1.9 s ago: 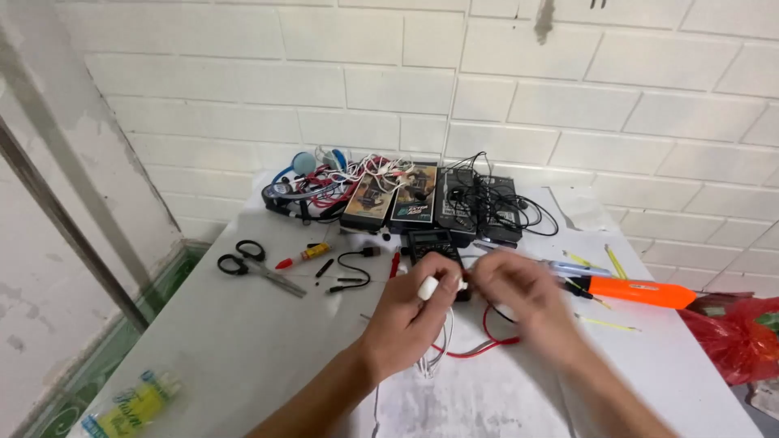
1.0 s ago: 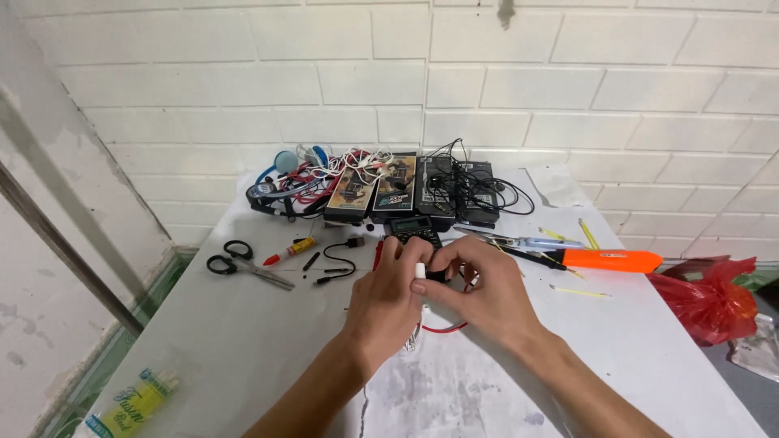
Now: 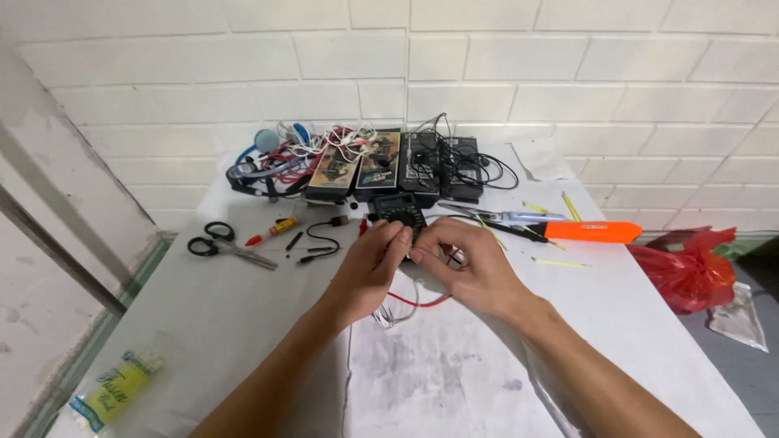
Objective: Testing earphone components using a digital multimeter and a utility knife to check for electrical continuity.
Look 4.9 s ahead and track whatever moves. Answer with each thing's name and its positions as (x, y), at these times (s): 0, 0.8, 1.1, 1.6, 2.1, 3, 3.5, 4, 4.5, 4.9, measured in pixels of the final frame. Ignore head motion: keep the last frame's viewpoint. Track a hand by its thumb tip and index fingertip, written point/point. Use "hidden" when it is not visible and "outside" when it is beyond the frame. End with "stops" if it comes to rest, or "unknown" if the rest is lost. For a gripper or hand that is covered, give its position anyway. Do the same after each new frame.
white wired earphones: (392, 298) (388, 281) (391, 276) (381, 266) (390, 268) (380, 284) (387, 273) (402, 258) stops
orange utility knife: (578, 231) (578, 231) (578, 231) (578, 231) (616, 231) (583, 226) (522, 181) (469, 212) (472, 213) (479, 217)
left hand: (405, 230)/(402, 259) (398, 234)/(408, 229) (394, 228)/(402, 231) (379, 229)/(392, 210) (392, 232)/(400, 211) (387, 220)/(391, 248) (393, 231)/(410, 200) (415, 239)/(415, 212) (410, 237)/(417, 212) (411, 235)/(416, 219)
right hand: (413, 256)/(420, 258) (426, 283)/(421, 269) (419, 287)/(425, 279) (420, 278)/(425, 264) (536, 222)/(531, 214) (618, 243)/(595, 223) (512, 177)/(514, 201) (427, 228)/(421, 221) (427, 229)/(424, 227) (427, 232)/(426, 225)

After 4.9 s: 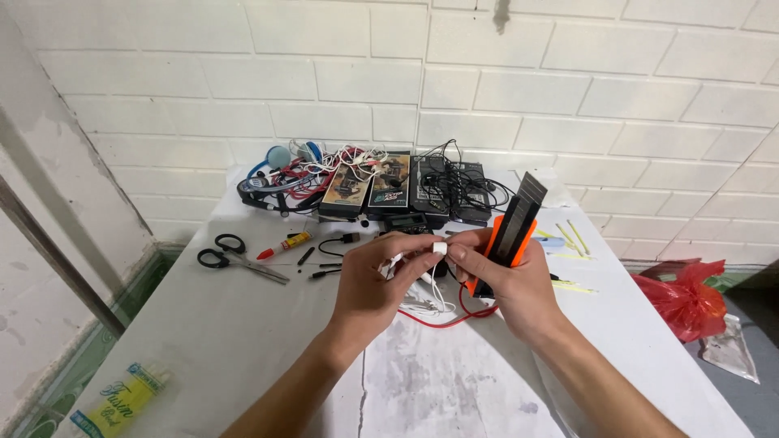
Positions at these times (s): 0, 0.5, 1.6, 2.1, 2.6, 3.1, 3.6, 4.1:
white wired earphones: (428, 277) (435, 286) (434, 305) (440, 303) (451, 322) (453, 325) (451, 331) (455, 317)
orange utility knife: (509, 236) (517, 248) (542, 278) (535, 283) (554, 261) (539, 257) (561, 269) (544, 256)
left hand: (437, 252)/(441, 236) (443, 267)/(441, 259) (443, 279)/(443, 271) (448, 279)/(444, 272) (454, 302)/(452, 290) (457, 299)/(446, 288) (466, 309)/(453, 299) (439, 288)/(445, 305)
right hand: (449, 250)/(447, 244) (457, 264)/(457, 260) (460, 288)/(464, 277) (463, 284)/(470, 278) (477, 299)/(464, 292) (478, 292)/(475, 288) (486, 318)/(479, 303) (465, 284)/(465, 283)

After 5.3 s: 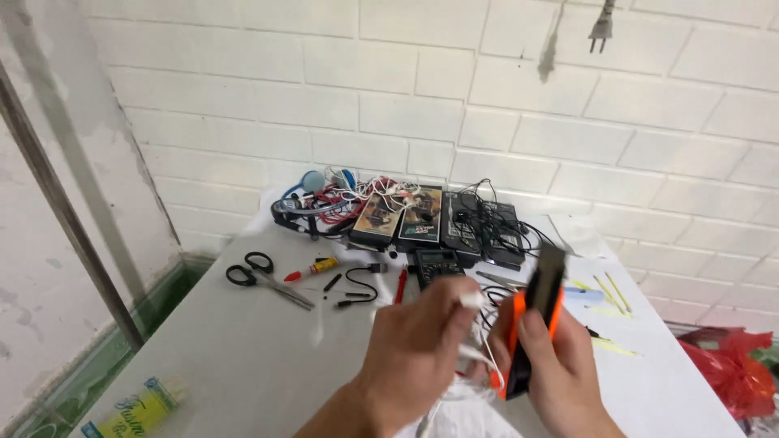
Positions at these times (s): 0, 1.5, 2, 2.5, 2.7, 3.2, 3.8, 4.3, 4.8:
white wired earphones: (472, 353) (448, 333) (471, 374) (472, 375) (471, 376) (488, 371) (492, 376) (497, 355) (484, 374)
orange utility knife: (533, 322) (573, 321) (536, 317) (482, 340) (482, 340) (564, 316) (555, 316) (575, 310) (594, 312)
left hand: (473, 312)/(475, 299) (455, 287)/(481, 308) (457, 290)/(457, 316) (456, 302)/(448, 312) (455, 303)/(446, 313) (483, 322)/(478, 328) (481, 318)/(476, 324) (486, 335)/(484, 296) (503, 330)/(491, 272)
right hand: (531, 321)/(508, 342) (520, 320)/(515, 316) (559, 309)/(501, 326) (509, 328)/(462, 325) (511, 332)/(478, 311) (507, 317)/(501, 317) (511, 305)/(507, 313) (519, 282)/(516, 308) (513, 287)/(513, 307)

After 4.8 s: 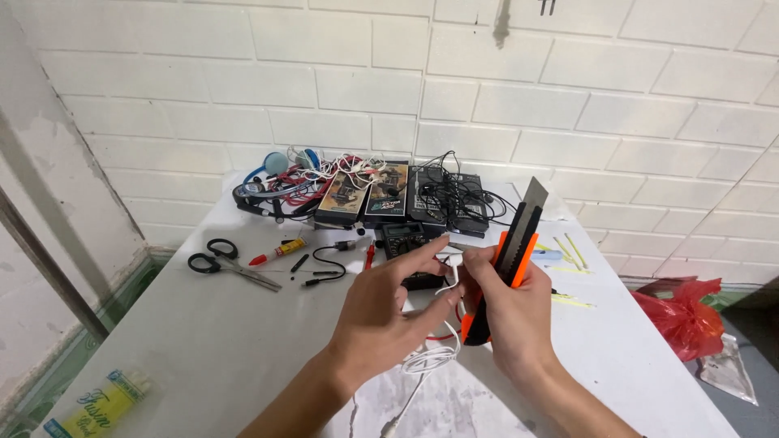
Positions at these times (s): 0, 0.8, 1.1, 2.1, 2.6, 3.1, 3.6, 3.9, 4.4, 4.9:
white wired earphones: (443, 335) (425, 322) (418, 312) (379, 294) (312, 273) (306, 333) (261, 350) (285, 304) (411, 292) (475, 374)
orange utility knife: (509, 259) (490, 277) (479, 280) (587, 248) (576, 364) (581, 378) stops
red multimeter probe: (369, 257) (369, 257) (369, 257) (369, 257) (369, 257) (364, 269) (353, 253) (485, 182) (500, 215) (517, 207)
left hand: (457, 292)/(446, 238) (426, 261)/(439, 252) (419, 259)/(422, 252) (374, 240)/(376, 237) (304, 207)/(333, 218) (302, 281)/(318, 280) (229, 282)/(247, 302) (261, 218)/(266, 251) (405, 234)/(398, 263) (485, 335)/(485, 355)
right hand: (468, 252)/(469, 270) (448, 263)/(444, 265) (447, 255)/(460, 277) (575, 259)/(578, 238) (564, 376)/(566, 344) (354, 300)/(361, 291) (353, 282)/(342, 274) (474, 212)/(477, 175) (514, 209)/(519, 219) (524, 207)/(513, 200)

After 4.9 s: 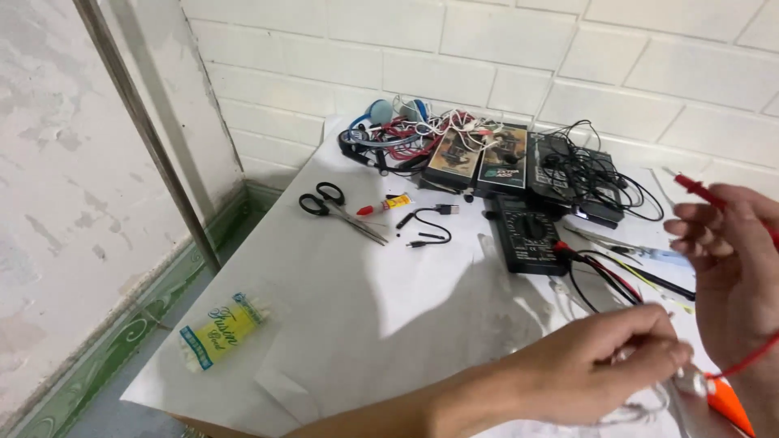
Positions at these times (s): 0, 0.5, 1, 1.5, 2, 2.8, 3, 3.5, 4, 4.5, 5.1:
white wired earphones: (651, 395) (590, 326) (633, 327) (628, 320) (600, 288) (613, 283) (610, 283) (606, 285) (601, 286) (606, 306) (587, 296)
red multimeter probe: (721, 202) (697, 263) (739, 281) (774, 280) outside outside outside outside outside outside outside
left hand: (680, 354)/(668, 376) (627, 246)/(617, 268) (646, 257)/(661, 294) (661, 288)/(672, 299) (640, 282)/(646, 293) (646, 294)/(651, 299) (645, 291)/(654, 299) (639, 292)/(650, 299) (640, 290)/(644, 293) (638, 317)/(655, 305) (622, 296)/(633, 282)
right hand: (732, 204)/(713, 192) (631, 302)/(678, 245) (656, 290)/(711, 266) (726, 272)/(741, 244) outside outside/(775, 317) outside/(773, 314) outside/(753, 315) outside/(741, 306) outside/(740, 302) outside/(702, 288)

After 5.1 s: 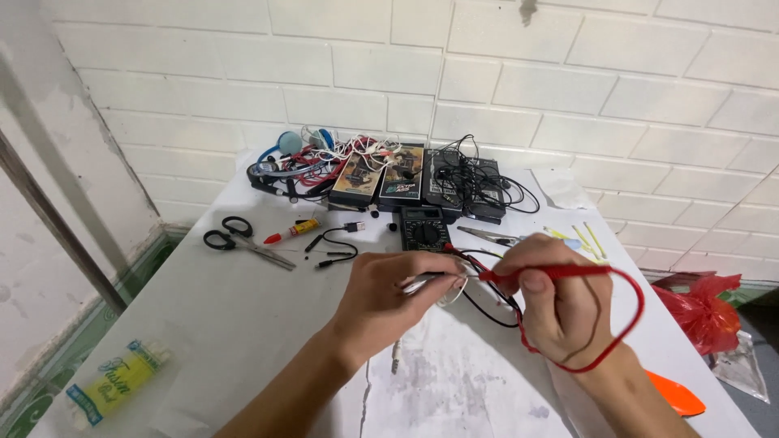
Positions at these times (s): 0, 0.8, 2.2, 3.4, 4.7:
white wired earphones: (432, 287) (435, 287) (431, 290) (413, 279) (435, 277)
red multimeter probe: (545, 273) (536, 252) (530, 252) (568, 223) (535, 249)
left hand: (460, 282)/(460, 268) (451, 272)/(460, 269) (448, 275)/(454, 274) (434, 268)/(444, 264) (446, 272)/(445, 260)
right hand: (534, 272)/(504, 264) (516, 250)/(496, 252) (498, 257)/(483, 257) (536, 215)/(519, 213) (531, 249)/(523, 248)

